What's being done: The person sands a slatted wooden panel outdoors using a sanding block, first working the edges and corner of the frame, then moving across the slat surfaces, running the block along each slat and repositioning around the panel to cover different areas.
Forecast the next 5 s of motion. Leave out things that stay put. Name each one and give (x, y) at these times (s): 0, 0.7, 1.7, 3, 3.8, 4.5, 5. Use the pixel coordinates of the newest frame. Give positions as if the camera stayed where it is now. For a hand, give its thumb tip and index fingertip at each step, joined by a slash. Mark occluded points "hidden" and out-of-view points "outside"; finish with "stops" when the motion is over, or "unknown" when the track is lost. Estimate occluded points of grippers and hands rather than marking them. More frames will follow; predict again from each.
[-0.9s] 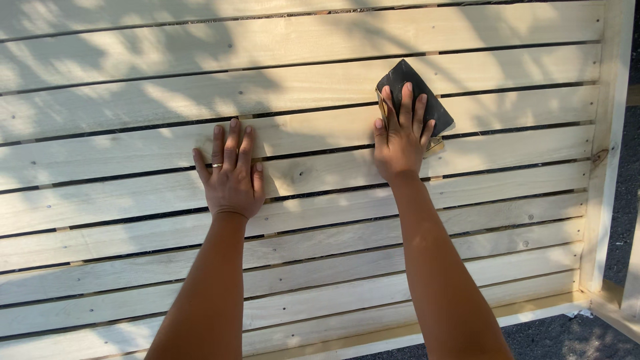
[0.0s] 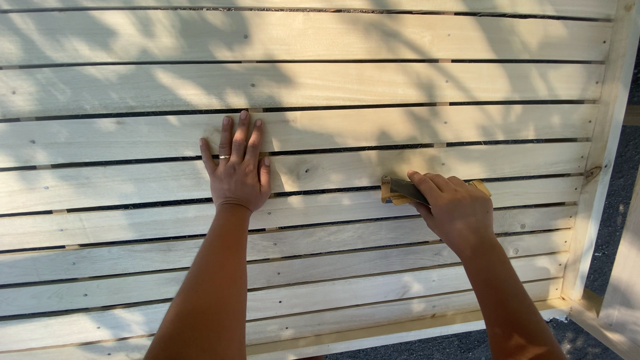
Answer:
sanding block with black sandpaper: (432, 191) (405, 193) (426, 198) (362, 202) (347, 205) (317, 212) (367, 248)
right hand: (418, 202)/(415, 175) (399, 192)/(387, 181) (395, 198)/(385, 189) (339, 204)/(334, 199) (325, 211)/(317, 200) (295, 220)/(288, 209) (358, 258)/(347, 240)

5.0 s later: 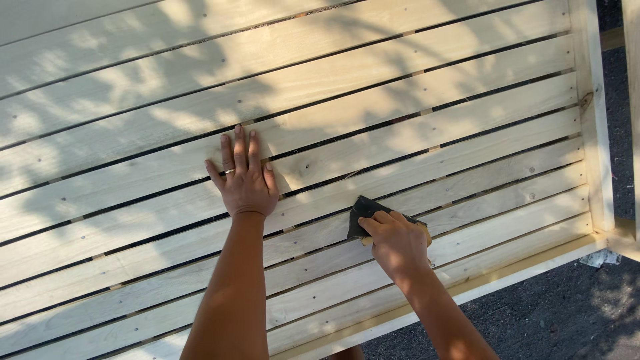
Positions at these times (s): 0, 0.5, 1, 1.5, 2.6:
sanding block with black sandpaper: (385, 222) (417, 235) (418, 244) (356, 266) (338, 202)
left hand: (267, 164)/(252, 131) (350, 153)/(341, 123) (413, 211)/(404, 203) (343, 231)/(337, 240) (318, 184)/(318, 195)
right hand: (379, 234)/(363, 219) (434, 215)/(437, 198) (458, 235)/(451, 222) (383, 248)/(392, 236) (360, 183)/(356, 178)

